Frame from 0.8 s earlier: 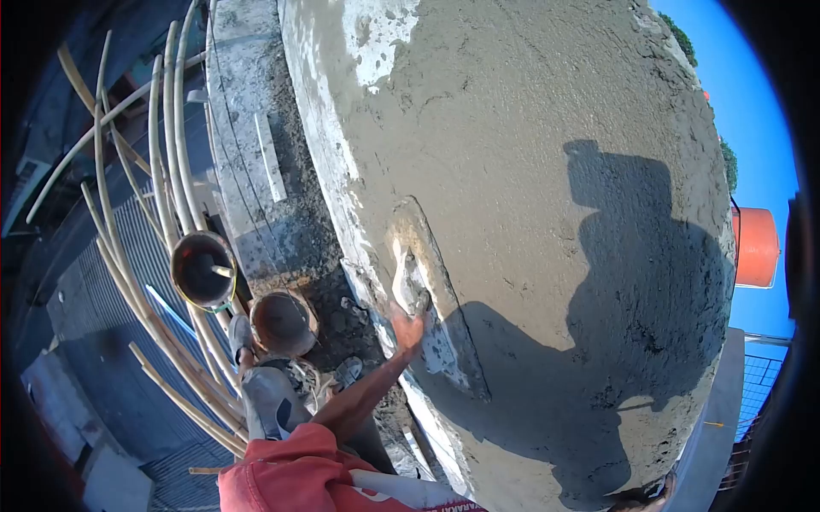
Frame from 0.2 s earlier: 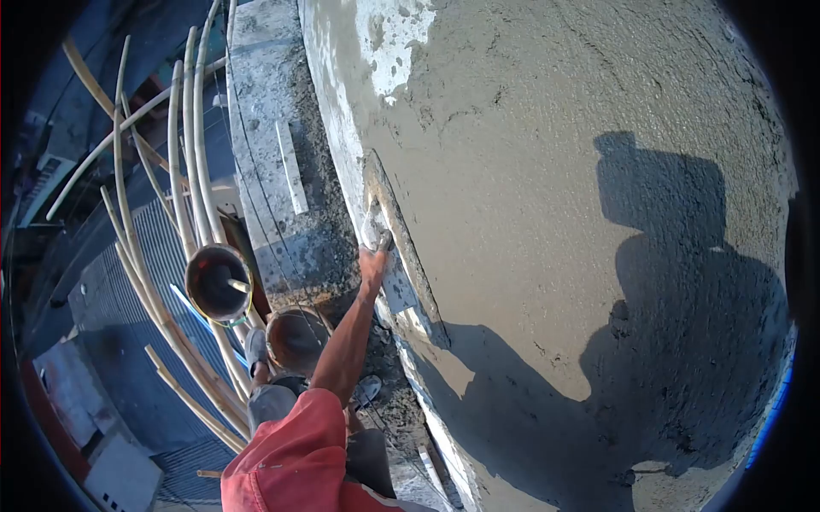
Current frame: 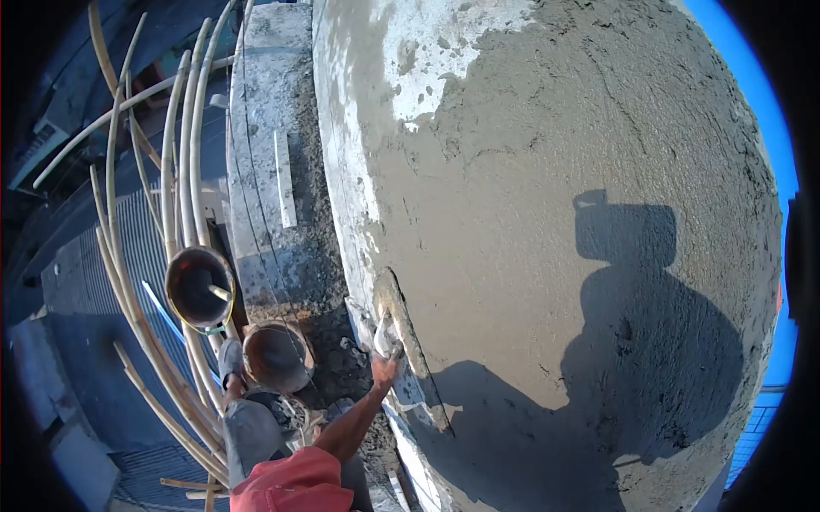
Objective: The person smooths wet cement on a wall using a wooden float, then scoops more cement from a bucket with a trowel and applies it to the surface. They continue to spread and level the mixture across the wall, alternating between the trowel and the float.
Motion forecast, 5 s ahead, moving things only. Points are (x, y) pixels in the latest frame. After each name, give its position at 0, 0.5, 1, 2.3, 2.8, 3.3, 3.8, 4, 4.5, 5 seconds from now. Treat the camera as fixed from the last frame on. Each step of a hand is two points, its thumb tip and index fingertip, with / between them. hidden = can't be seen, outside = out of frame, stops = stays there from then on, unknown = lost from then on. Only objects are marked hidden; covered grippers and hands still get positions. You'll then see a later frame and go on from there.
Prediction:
wooden plastering float: (407, 352) (411, 165) (611, 247) (385, 415) (339, 421) (245, 427) (263, 419) (254, 410) (223, 376) (204, 364)
metal trowel: (213, 289) (213, 289) (213, 289) (213, 289) (213, 289) (213, 289) (206, 287) (205, 283) (242, 365) (214, 357)
left hand: (395, 351)/(384, 345) (385, 148)/(379, 160) (590, 285)/(540, 252) (365, 405)/(360, 399) (326, 408)/(311, 406) (236, 412)/(235, 401) (251, 417)/(243, 413) (246, 412)/(239, 408) (203, 363)/(191, 366) (177, 341)/(176, 347)

